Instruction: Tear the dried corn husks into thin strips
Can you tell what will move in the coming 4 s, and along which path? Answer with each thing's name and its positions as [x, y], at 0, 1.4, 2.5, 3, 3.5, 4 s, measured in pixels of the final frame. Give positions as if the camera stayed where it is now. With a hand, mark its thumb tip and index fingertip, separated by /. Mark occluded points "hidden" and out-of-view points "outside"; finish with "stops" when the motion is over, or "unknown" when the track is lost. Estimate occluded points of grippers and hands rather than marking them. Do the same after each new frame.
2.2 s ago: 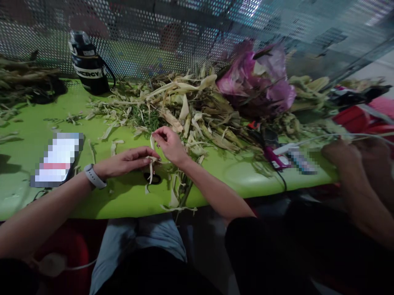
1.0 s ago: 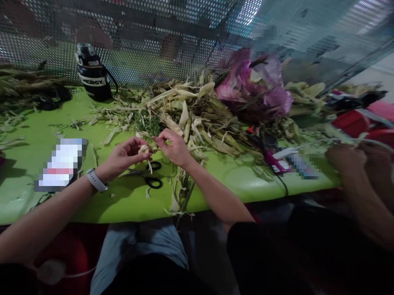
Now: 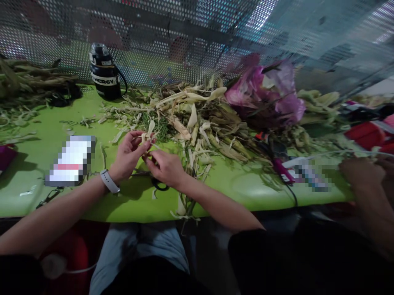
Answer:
pale corn husk strip: [147, 138] [145, 144] [155, 152] [157, 164] [151, 151] [152, 150]
left hand: [151, 143]/[143, 136] [153, 148]/[152, 132] [158, 151]/[160, 155] [164, 165]/[161, 172] [157, 148]/[155, 150] [156, 148]/[157, 144]
right hand: [146, 159]/[148, 160] [148, 162]/[153, 167] [158, 145]/[156, 144] [157, 147]/[156, 149] [155, 148]/[163, 154] [159, 146]/[164, 153]

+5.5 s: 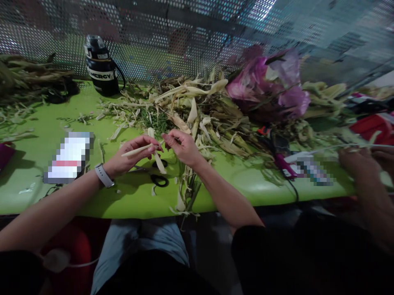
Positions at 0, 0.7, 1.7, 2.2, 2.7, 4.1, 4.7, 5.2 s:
pale corn husk strip: [153, 147] [148, 139] [150, 140] [150, 141] [152, 140] [156, 145] [154, 147] [152, 139]
left hand: [156, 148]/[158, 146] [152, 144]/[153, 135] [154, 146]/[154, 131] [153, 145]/[148, 126] [153, 144]/[152, 129] [148, 138]/[143, 120] [156, 146]/[154, 146] [152, 141]/[147, 134]
right hand: [162, 136]/[168, 147] [153, 149]/[159, 158] [146, 154]/[154, 162] [145, 157]/[149, 160] [155, 147]/[156, 150] [158, 139]/[160, 147] [158, 141]/[157, 145] [160, 139]/[158, 141]

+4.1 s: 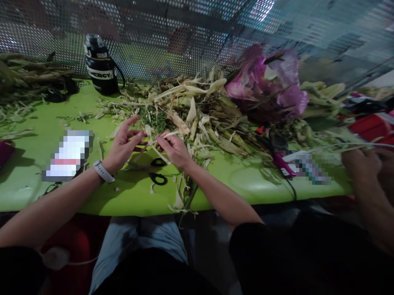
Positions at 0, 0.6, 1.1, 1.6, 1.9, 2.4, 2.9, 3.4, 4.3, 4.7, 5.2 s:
pale corn husk strip: [154, 143] [152, 145] [150, 138] [150, 138] [149, 138] [152, 138] [149, 142] [146, 133] [150, 141] [150, 136] [147, 134]
left hand: [146, 137]/[141, 118] [154, 145]/[153, 144] [150, 139]/[145, 133] [153, 145]/[154, 142] [154, 144]/[153, 141] [154, 145]/[152, 139] [152, 141]/[151, 139] [147, 135]/[144, 133] [150, 146]/[154, 142] [150, 141]/[151, 137] [149, 139]/[146, 134]
right hand: [156, 137]/[158, 145] [156, 139]/[156, 144] [158, 138]/[156, 140] [157, 139]/[156, 143] [157, 138]/[157, 142] [157, 137]/[159, 141] [155, 140]/[158, 146] [150, 145]/[149, 146] [149, 144]/[153, 144] [152, 141]/[154, 144] [151, 141]/[153, 137]

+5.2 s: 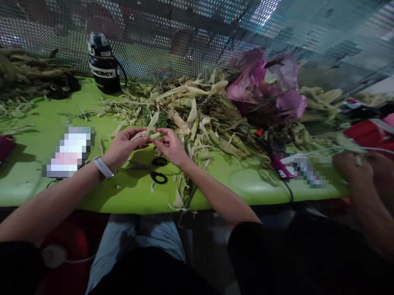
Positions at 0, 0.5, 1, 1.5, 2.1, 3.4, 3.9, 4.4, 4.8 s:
pale corn husk strip: [149, 133] [152, 140] [153, 140] [153, 137] [148, 134] [153, 139] [153, 135] [153, 139] [152, 140]
left hand: [151, 138]/[148, 133] [154, 149]/[156, 142] [153, 148]/[154, 139] [156, 146]/[156, 135] [151, 138]/[148, 133] [150, 143]/[154, 143] [153, 140]/[151, 142] [156, 145]/[153, 141] [154, 146]/[151, 138]
right hand: [153, 139]/[154, 136] [152, 144]/[153, 145] [157, 137]/[157, 144] [157, 135]/[158, 141] [151, 140]/[152, 142] [155, 137]/[159, 140] [158, 136]/[159, 129] [155, 139]/[155, 137] [152, 145]/[157, 135]

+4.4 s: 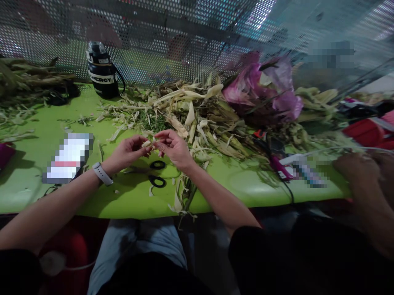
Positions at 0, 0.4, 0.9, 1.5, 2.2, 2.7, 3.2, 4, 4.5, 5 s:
left hand: [153, 150]/[151, 145] [152, 150]/[149, 143] [153, 153]/[154, 145] [152, 150]/[152, 141] [151, 147]/[152, 141] [152, 150]/[154, 142] [148, 137]/[147, 146] [148, 137]/[150, 144] [150, 138]/[147, 157] [152, 142]/[149, 155]
right hand: [153, 144]/[153, 141] [150, 149]/[154, 139] [153, 149]/[156, 137] [152, 147]/[155, 135] [153, 145]/[158, 144] [154, 143]/[159, 143] [152, 145]/[153, 147] [148, 145]/[154, 152] [149, 145]/[155, 151] [155, 140]/[159, 150]

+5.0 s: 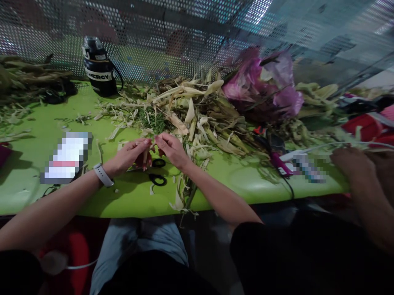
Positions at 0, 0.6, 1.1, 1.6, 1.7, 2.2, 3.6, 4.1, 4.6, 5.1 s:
pale corn husk strip: [152, 144] [149, 149] [153, 158] [154, 165] [157, 169] [149, 143] [142, 135] [142, 136] [152, 147] [155, 160]
left hand: [152, 140]/[149, 153] [160, 156]/[150, 162] [162, 164]/[157, 169] [159, 163]/[147, 174] [161, 167]/[148, 177] [153, 144]/[151, 157] unknown
right hand: [155, 138]/[159, 148] [152, 140]/[158, 146] [147, 152]/[156, 152] [152, 151]/[157, 155] [150, 152]/[155, 156] [153, 141]/[164, 152] [143, 150]/[148, 155] [141, 154]/[146, 163] [157, 139]/[154, 141] [148, 146]/[146, 149]

